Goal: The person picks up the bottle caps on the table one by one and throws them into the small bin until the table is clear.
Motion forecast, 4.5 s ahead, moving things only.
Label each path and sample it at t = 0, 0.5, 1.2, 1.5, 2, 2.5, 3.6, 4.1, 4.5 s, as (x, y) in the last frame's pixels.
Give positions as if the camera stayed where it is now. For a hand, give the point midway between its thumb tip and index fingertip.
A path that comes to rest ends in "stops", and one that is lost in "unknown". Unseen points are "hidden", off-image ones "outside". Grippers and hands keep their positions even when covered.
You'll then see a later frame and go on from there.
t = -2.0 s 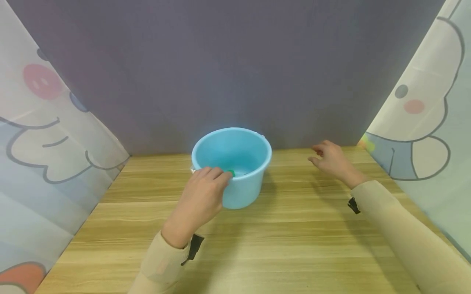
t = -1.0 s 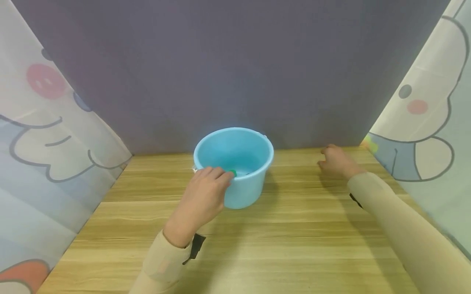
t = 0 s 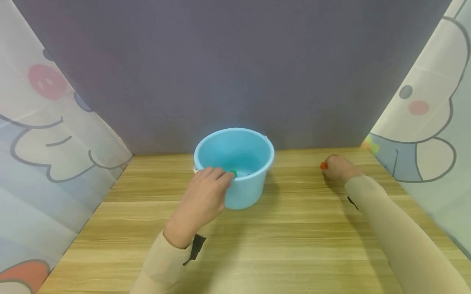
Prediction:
orange bottle cap: (324, 166) (323, 166) (323, 168) (322, 168) (324, 165) (322, 162) (310, 160) (307, 159) (306, 156)
right hand: (331, 172) (330, 172) (328, 172) (328, 171) (328, 167) (325, 163) (312, 161) (309, 160) (308, 157)

